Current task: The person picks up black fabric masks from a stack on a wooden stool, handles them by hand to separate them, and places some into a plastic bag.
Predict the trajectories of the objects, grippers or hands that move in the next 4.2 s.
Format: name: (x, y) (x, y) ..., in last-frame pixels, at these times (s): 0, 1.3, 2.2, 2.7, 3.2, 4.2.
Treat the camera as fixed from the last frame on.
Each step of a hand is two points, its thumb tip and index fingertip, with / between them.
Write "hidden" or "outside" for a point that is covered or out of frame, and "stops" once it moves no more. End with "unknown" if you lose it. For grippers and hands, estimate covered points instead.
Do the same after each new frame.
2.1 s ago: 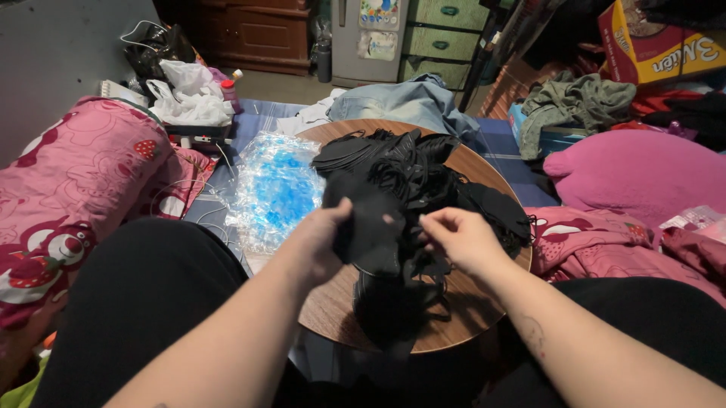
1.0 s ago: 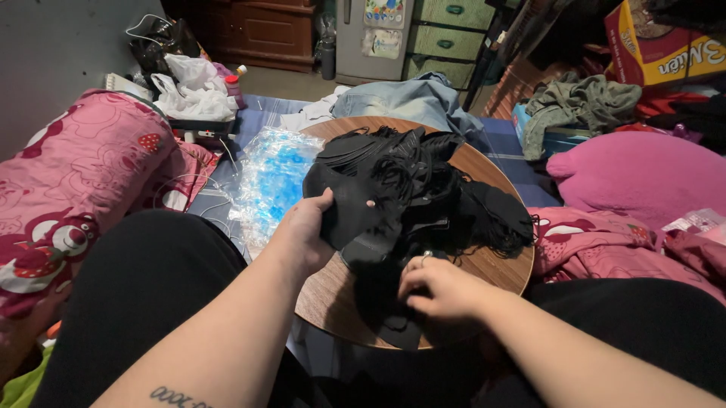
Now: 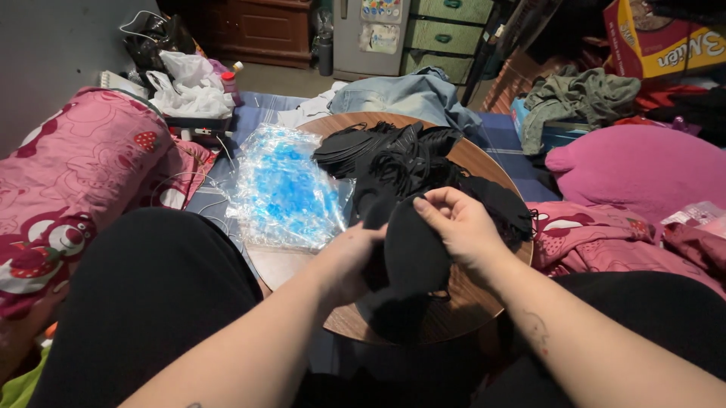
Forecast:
stack of black fabric masks: (378, 236) (405, 258) (352, 218) (347, 214) (360, 227) (405, 254)
black fabric mask: hidden hidden (384, 303) (384, 293) (408, 239) hidden
left hand: (404, 220)/(390, 219) (432, 229)/(425, 230) (342, 189)/(357, 191) (348, 182)/(343, 183) (374, 212)/(369, 212) (432, 215)/(423, 227)
right hand: (418, 204)/(423, 201) (402, 209)/(414, 205) (411, 336)/(370, 282) (392, 291)/(392, 287) (424, 200)/(418, 205) (407, 206)/(413, 206)

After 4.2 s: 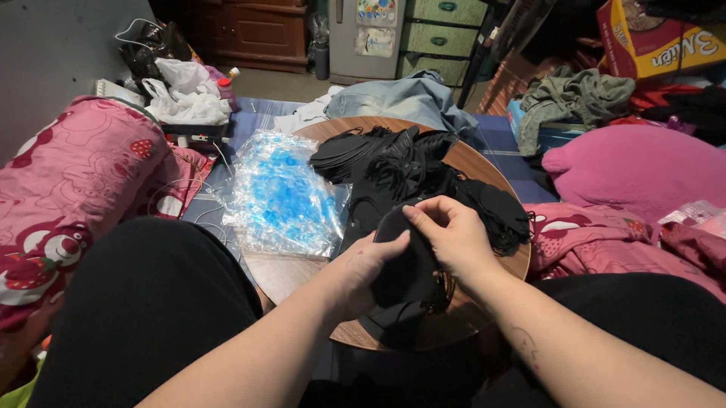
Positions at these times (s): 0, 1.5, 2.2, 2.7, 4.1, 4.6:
stack of black fabric masks: (402, 258) (333, 205) (335, 209) (332, 209) (394, 254) (394, 254)
left hand: (427, 220)/(419, 231) (327, 174)/(327, 181) (323, 185)/(335, 191) (329, 174)/(328, 189) (413, 214)/(406, 222) (411, 212)/(402, 219)
right hand: (403, 210)/(409, 210) (404, 326)/(386, 283) (382, 328)/(375, 297) (392, 298)/(379, 291) (404, 219)/(415, 215) (400, 217)/(413, 211)

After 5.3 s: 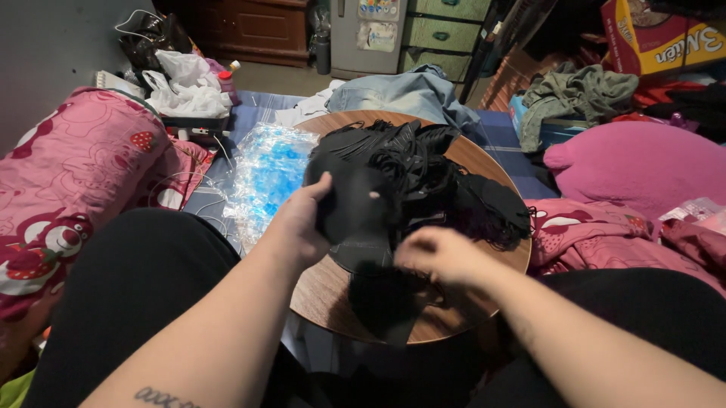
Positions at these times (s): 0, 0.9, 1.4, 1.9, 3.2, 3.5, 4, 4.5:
stack of black fabric masks: (352, 202) (346, 207) (327, 204) (365, 229) (399, 251) (398, 252) (369, 224) (345, 205)
black fabric mask: (383, 304) (374, 300) (382, 251) (397, 235) hidden hidden hidden hidden
left hand: (338, 168)/(342, 178) (333, 175)/(341, 185) (314, 168)/(313, 182) (379, 204)/(373, 208) (421, 221)/(410, 226) (422, 219)/(413, 226) (363, 179)/(359, 186) (330, 175)/(336, 180)
right hand: (404, 255)/(405, 248) (385, 302)/(378, 291) (410, 231)/(401, 221) (405, 203)/(408, 192) (404, 220)/(407, 197) (402, 221)/(407, 203) (412, 220)/(413, 213) (398, 335)/(376, 287)

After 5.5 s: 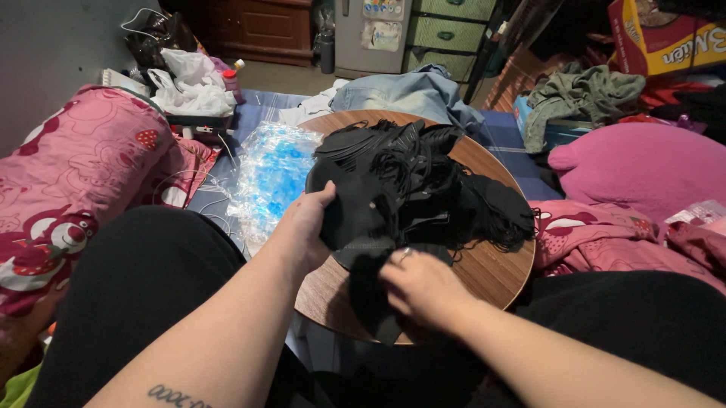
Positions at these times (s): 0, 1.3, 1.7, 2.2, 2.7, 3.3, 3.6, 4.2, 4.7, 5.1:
stack of black fabric masks: (349, 209) (393, 238) (399, 243) (393, 239) (361, 210) (344, 203) (341, 205) (385, 239) (401, 243) (402, 243)
black fabric mask: (377, 290) (402, 236) hidden hidden hidden hidden hidden hidden hidden hidden
black fabric mask: hidden hidden hidden hidden (384, 307) (378, 312) (373, 280) (400, 248) hidden hidden
left hand: (343, 168)/(326, 182) (380, 180)/(410, 217) (419, 200)/(407, 215) (406, 197)/(393, 207) (343, 171)/(350, 188) (326, 175)/(347, 184) (328, 172)/(329, 186) (408, 209)/(403, 223) (366, 189)/(399, 233) (366, 186)/(400, 232)
right hand: (390, 289)/(388, 279) (408, 208)/(416, 205) (405, 214)/(413, 210) (396, 216)/(405, 214) (412, 229)/(413, 226) (400, 341)/(380, 311) (398, 282)/(388, 274) (403, 223)/(407, 216) (406, 218)/(413, 214) (411, 210)/(420, 210)

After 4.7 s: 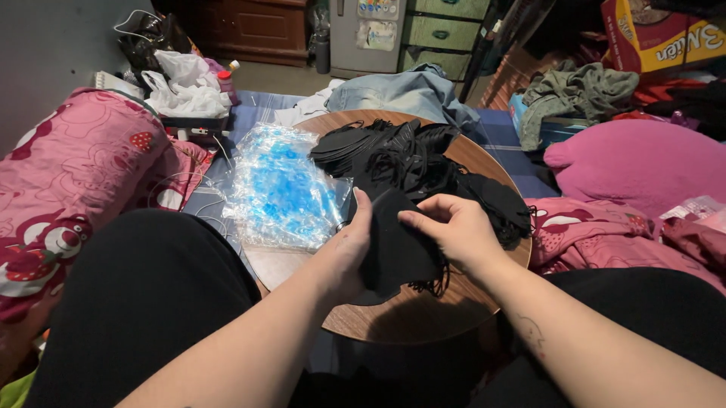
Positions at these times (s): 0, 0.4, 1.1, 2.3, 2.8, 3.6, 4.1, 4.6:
stack of black fabric masks: (397, 243) (399, 242) (382, 236) (367, 227) (376, 212) (343, 199) (343, 211) (398, 243)
black fabric mask: (368, 296) (368, 296) (368, 296) (368, 296) (368, 296) (359, 274) (397, 238) hidden
left hand: (361, 189)/(395, 232) (361, 185)/(396, 231) (363, 200)/(394, 228) (367, 194)/(379, 210) (369, 179)/(378, 196) (321, 167)/(339, 182) (337, 174)/(338, 188) (397, 192)/(406, 214)
right hand: (402, 218)/(409, 213) (407, 209)/(417, 209) (394, 222)/(390, 222) (379, 255)/(381, 238) (413, 201)/(415, 209) (390, 294)/(380, 285) (399, 212)/(402, 199) (401, 216)/(410, 194)

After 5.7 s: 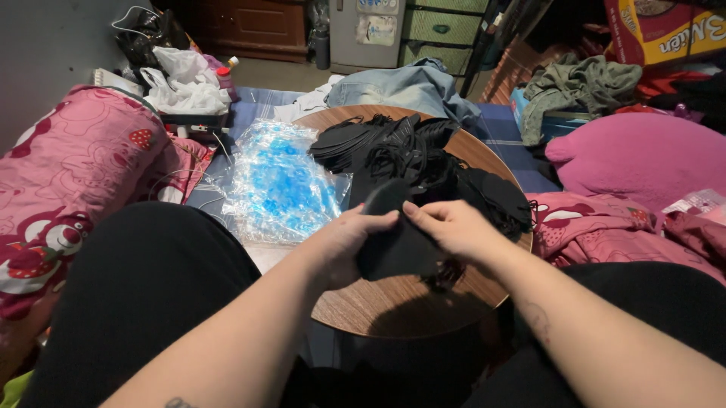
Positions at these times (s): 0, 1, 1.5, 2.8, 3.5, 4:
stack of black fabric masks: (397, 236) (403, 245) (403, 244) (399, 250) (394, 263) (398, 275)
clear plastic bag with blue print: hidden (286, 185) (286, 188) (257, 169) (351, 200) (359, 214)
left hand: (408, 212)/(397, 210) (307, 229)/(302, 216) (285, 228)/(276, 207) (252, 132)/(251, 130) (360, 213)/(355, 167) (370, 221)/(377, 193)
right hand: (404, 207)/(406, 225) (399, 227)/(407, 234) (398, 225)/(406, 234) (393, 231)/(402, 241) (387, 245)/(395, 248) (386, 253)/(392, 253)

